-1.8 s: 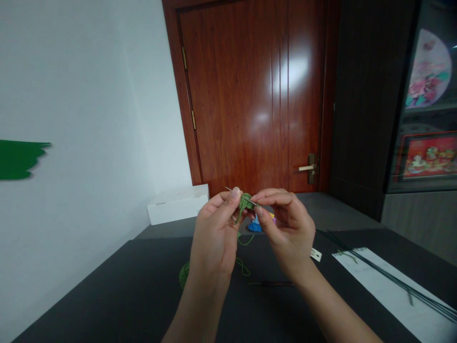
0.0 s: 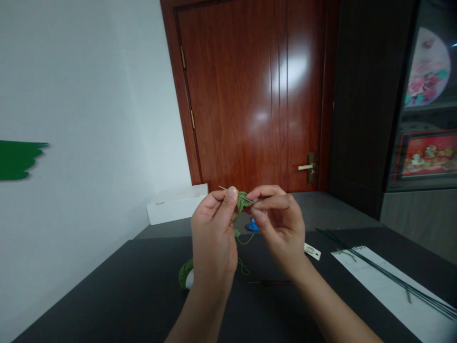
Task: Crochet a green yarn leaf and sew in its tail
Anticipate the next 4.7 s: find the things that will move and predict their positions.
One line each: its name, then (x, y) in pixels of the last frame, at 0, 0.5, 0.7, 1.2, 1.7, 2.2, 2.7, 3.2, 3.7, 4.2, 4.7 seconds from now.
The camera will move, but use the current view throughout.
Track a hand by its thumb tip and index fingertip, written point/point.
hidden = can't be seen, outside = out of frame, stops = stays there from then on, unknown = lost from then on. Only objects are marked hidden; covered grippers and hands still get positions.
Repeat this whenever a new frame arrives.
metal yarn needle: (236, 194) (235, 195) (231, 194) (230, 196) (231, 197) (234, 200) (236, 201) stops
left hand: (240, 188)/(240, 196) (233, 190)/(231, 197) (231, 191)/(230, 197) (231, 192)/(229, 197) (230, 191)/(230, 197) (233, 195)/(231, 199) (236, 196)/(234, 200) (236, 195)/(232, 199) (238, 197)/(234, 202) (237, 198)/(234, 203) (240, 199)/(238, 204)
right hand: (254, 211)/(257, 211) (255, 205)/(264, 200) (254, 206)/(260, 203) (251, 202)/(251, 212) (250, 202)/(252, 207) (249, 206)/(253, 212) (249, 207)/(254, 215) (245, 212)/(256, 215) (244, 215)/(256, 218) (246, 217)/(254, 221) (245, 220)/(252, 225)

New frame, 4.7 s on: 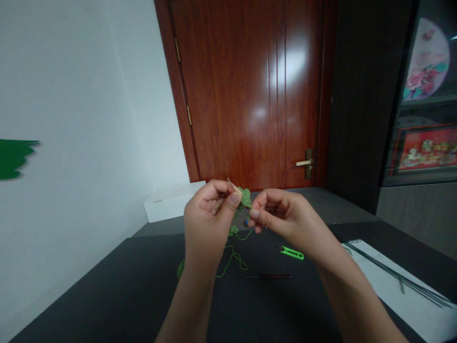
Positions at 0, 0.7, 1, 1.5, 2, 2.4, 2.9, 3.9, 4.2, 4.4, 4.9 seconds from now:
green crocheted leaf: (244, 197) (243, 196) (239, 192) (238, 191) (236, 190) (235, 188) (236, 188) (258, 219) (265, 217) (277, 226) (259, 206)
metal yarn needle: (239, 194) (237, 193) (235, 191) (237, 190) (234, 188) (233, 186) (236, 185) (262, 196) (272, 194) (295, 172) hidden
left hand: (240, 192)/(237, 197) (238, 189)/(235, 195) (234, 186)/(233, 191) (232, 186)/(231, 191) (230, 185)/(228, 191) (230, 184)/(226, 190) (231, 186)/(229, 191) (262, 208)/(258, 200) (264, 218)/(262, 202) (274, 232)/(275, 213) (260, 207)/(256, 200)
right hand: (245, 213)/(253, 219) (245, 206)/(250, 214) (246, 207)/(245, 205) (241, 205)/(242, 207) (238, 221)/(240, 222) (245, 201)/(243, 213) (241, 204)/(246, 211) (253, 201)/(258, 202) (261, 192)/(269, 200) (286, 170)/(291, 182) (264, 197)/(263, 197)

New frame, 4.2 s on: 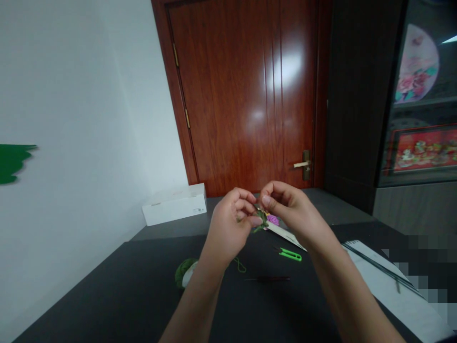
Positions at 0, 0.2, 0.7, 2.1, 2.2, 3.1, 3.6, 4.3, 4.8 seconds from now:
green crocheted leaf: (261, 220) (273, 229) (255, 210) (251, 207) (249, 208) (255, 213) (263, 222) (265, 233) (265, 237)
metal yarn needle: (263, 201) (285, 180) hidden hidden hidden (266, 268) stops
green thread snips: (289, 254) (289, 254) (289, 254) (289, 254) (289, 254) (285, 259) (297, 225) (294, 250) (306, 258)
left hand: (260, 221)/(258, 206) (270, 234)/(271, 216) (257, 210)/(252, 204) (254, 209)/(254, 200) (255, 210)/(253, 202) (258, 206)/(252, 207) (267, 213)/(263, 215) (264, 229)/(276, 231) (276, 229)/(273, 226)
right hand: (257, 196)/(265, 204) (280, 175)/(286, 186) (260, 201)/(259, 201) (253, 244)/(254, 237) unknown

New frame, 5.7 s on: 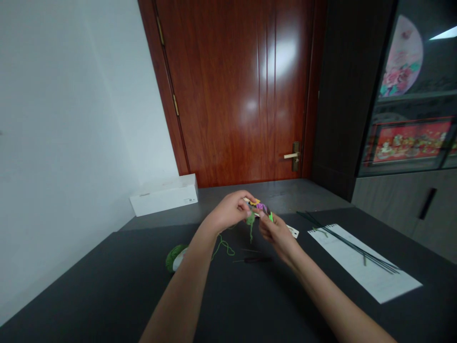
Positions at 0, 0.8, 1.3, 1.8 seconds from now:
green crocheted leaf: (251, 218) (254, 211) (262, 216) (266, 212)
green thread snips: (268, 213) (293, 221) (276, 218) (274, 215)
left hand: (253, 214)/(256, 206) (253, 215)/(257, 204) (263, 209)/(265, 203) (270, 211)/(268, 203)
right hand: (260, 210)/(257, 218) (280, 228)/(284, 226) (260, 220)/(263, 221) (263, 217)/(273, 220)

